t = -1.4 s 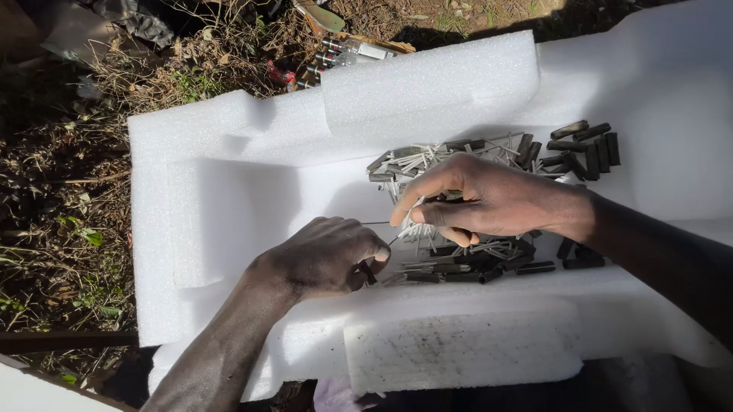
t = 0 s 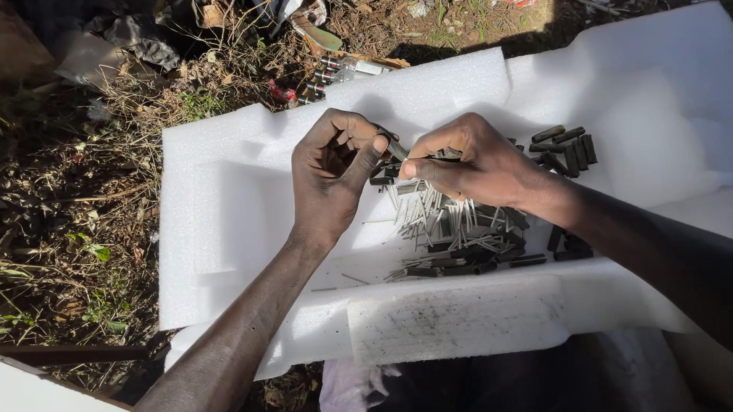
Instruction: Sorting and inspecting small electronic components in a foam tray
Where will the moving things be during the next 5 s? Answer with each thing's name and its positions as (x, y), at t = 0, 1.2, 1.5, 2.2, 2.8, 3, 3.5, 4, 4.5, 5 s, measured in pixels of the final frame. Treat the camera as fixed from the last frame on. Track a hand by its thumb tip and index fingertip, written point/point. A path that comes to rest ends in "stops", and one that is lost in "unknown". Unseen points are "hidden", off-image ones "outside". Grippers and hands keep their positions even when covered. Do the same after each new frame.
bunch of dark tube-shaped components: (449, 154) (451, 139) (462, 122) (460, 128) (466, 133) (468, 135) (445, 140) (482, 131) (467, 136) (454, 144)
dark tube-shaped component: (393, 145) (407, 149) (411, 140) (418, 152) (419, 147) (418, 147) hidden hidden hidden hidden
left hand: (386, 138)/(378, 133) (410, 156)/(366, 71) (387, 158)/(392, 161) (395, 173)/(390, 181) (407, 165)/(415, 160) (410, 165)/(418, 154) (406, 155)/(408, 161) (389, 192)/(406, 172) (403, 199)/(420, 185) (416, 168)/(413, 157)
right hand: (410, 170)/(401, 182) (404, 156)/(419, 137) (422, 137)/(408, 135) (420, 146)/(414, 147) (433, 149)/(413, 134) (427, 149)/(412, 135) (407, 162)/(405, 155) (454, 94)/(465, 121) (427, 144)/(419, 160) (424, 161)/(408, 150)

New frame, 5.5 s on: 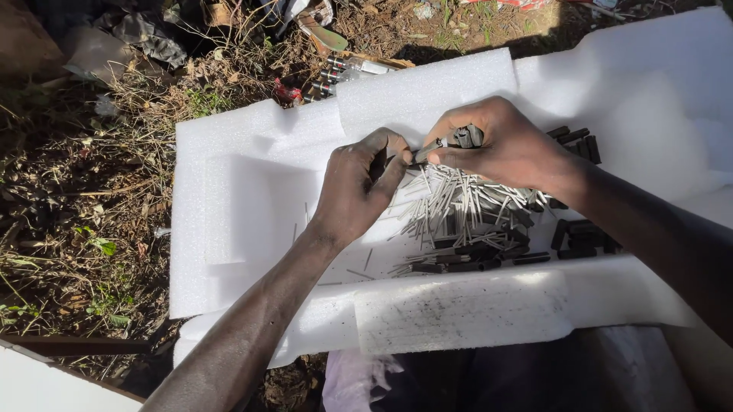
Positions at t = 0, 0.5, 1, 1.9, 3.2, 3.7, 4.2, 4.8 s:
bunch of dark tube-shaped components: (465, 137) (471, 139) (477, 131) (465, 129) (484, 119) (463, 142) (483, 121) (506, 109)
dark tube-shaped component: hidden hidden hidden hidden (397, 167) (414, 159) (413, 152) (405, 145)
left hand: (401, 154)/(409, 159) (428, 164)/(433, 161) (420, 154)/(427, 149) (401, 166)/(417, 132) (392, 173)/(388, 173) (401, 168)/(402, 175) (410, 153)/(412, 158) (399, 151)/(405, 151)
right hand: (438, 158)/(429, 145) (428, 157)/(425, 150) (431, 160)/(420, 142) (421, 146)/(445, 158) (442, 129)/(438, 139) (434, 156)/(418, 154) (442, 142)/(453, 148) (461, 128)/(475, 133)

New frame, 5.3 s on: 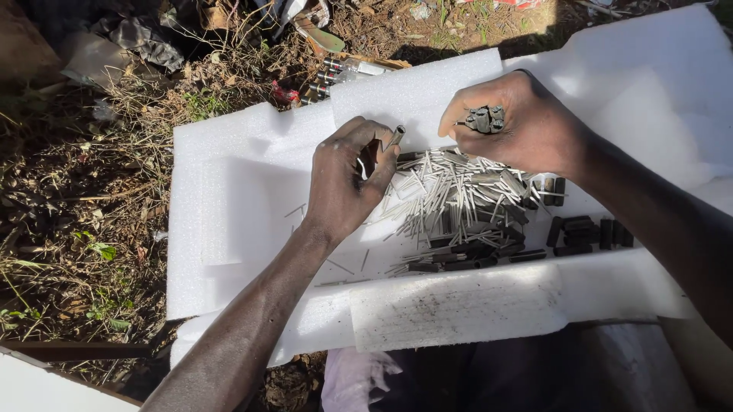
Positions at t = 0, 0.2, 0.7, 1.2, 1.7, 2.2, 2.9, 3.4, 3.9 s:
bunch of dark tube-shaped components: (484, 119) (470, 126) (500, 95) (491, 113) (554, 104) hidden hidden hidden hidden
dark tube-shaped component: (396, 136) (416, 144) hidden hidden hidden hidden hidden hidden hidden
left hand: (392, 149)/(393, 153) (413, 153)/(414, 149) (409, 173)/(410, 154) (396, 167)/(394, 179) (416, 168)/(411, 172) (463, 158)/(456, 164) (647, 211)/(657, 205) (589, 168)/(572, 151) (513, 169)/(509, 156)
right hand: (462, 130)/(446, 138) (428, 150)/(428, 141) (495, 48)/(453, 87) (453, 109)/(448, 120) (500, 120)/(515, 129) outside outside (569, 132)/(603, 164) (536, 128)/(577, 163)

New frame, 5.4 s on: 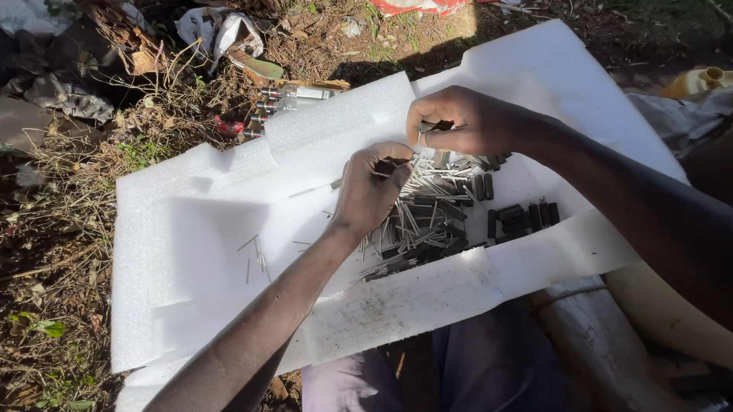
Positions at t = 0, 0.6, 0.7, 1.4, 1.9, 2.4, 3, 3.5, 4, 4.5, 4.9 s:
bunch of dark tube-shaped components: (433, 126) (442, 121) (440, 122) (445, 119) (441, 122) (445, 120) (445, 121) (447, 125) (450, 119) (447, 122) (439, 134)
dark tube-shaped component: hidden (410, 142) (409, 142) (396, 124) (390, 123) (391, 121) (390, 125) (388, 123) (398, 128) (394, 125) (372, 118)
left hand: (406, 163)/(415, 163) (409, 146)/(416, 141) (409, 146)/(416, 139) (394, 125)/(391, 122) (383, 119)/(378, 119) (391, 125)/(386, 121) (387, 117)/(391, 134) (393, 125)/(399, 121) (391, 126)/(400, 125) (398, 132)/(396, 131) (380, 118)/(377, 116)
right hand: (425, 139)/(411, 144) (416, 142)/(411, 137) (416, 142)/(411, 140) (413, 137)/(425, 147) (417, 141)/(423, 150) (401, 138)/(414, 143) (404, 141)/(421, 151) (405, 148)/(402, 135) (412, 134)/(415, 135) (407, 137)/(411, 142) (417, 152)/(413, 153)

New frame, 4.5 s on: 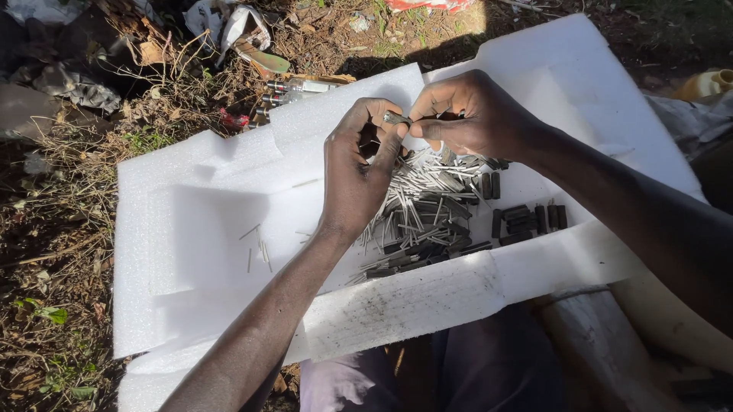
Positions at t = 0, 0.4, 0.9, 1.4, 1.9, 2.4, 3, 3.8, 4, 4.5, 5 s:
bunch of dark tube-shaped components: (450, 116) (442, 128) (444, 122) (455, 104) (447, 115) hidden hidden (434, 125) (432, 130) (477, 94) (466, 128)
dark tube-shaped component: (397, 118) (375, 110) hidden hidden hidden hidden hidden hidden hidden hidden hidden
left hand: (402, 124)/(399, 123) (383, 110)/(380, 107) (421, 148)/(405, 139) (390, 172)/(403, 175) (394, 154)/(398, 136) (411, 147)/(416, 139) (400, 153)/(396, 163) (404, 145)/(407, 128) (408, 151)/(407, 112) (399, 164)/(410, 146) (400, 184)/(402, 167)
right hand: (410, 130)/(414, 136) (420, 146)/(416, 147) (410, 132)/(417, 137) (450, 86)/(439, 104) (421, 115)/(428, 134) (424, 131)/(418, 150) (446, 116)/(470, 133) (406, 148)/(404, 149) (399, 146)/(403, 153) (462, 44)/(456, 94) (422, 120)/(433, 138)

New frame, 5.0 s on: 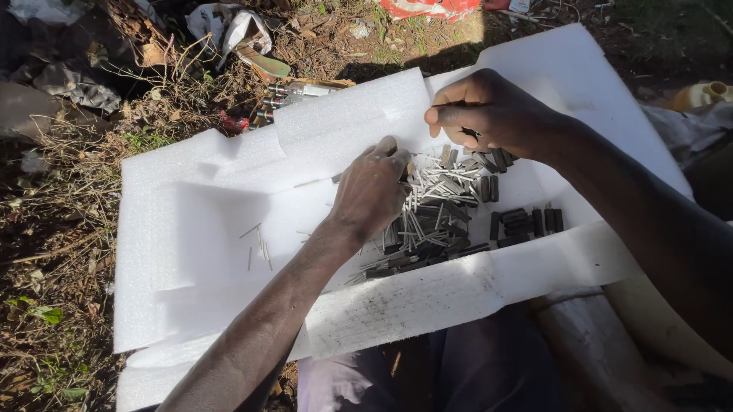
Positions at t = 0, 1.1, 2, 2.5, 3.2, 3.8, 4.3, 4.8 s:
bunch of dark tube-shaped components: (470, 130) (473, 117) (459, 151) (446, 128) hidden hidden hidden hidden
left hand: (403, 185)/(406, 168) (434, 193)/(459, 188) (413, 155)/(422, 148) (428, 147)/(427, 128) (437, 196)/(449, 177) stops
right hand: (427, 122)/(437, 140) (431, 104)/(449, 112) (454, 164)/(456, 150) (422, 142)/(417, 147) unknown

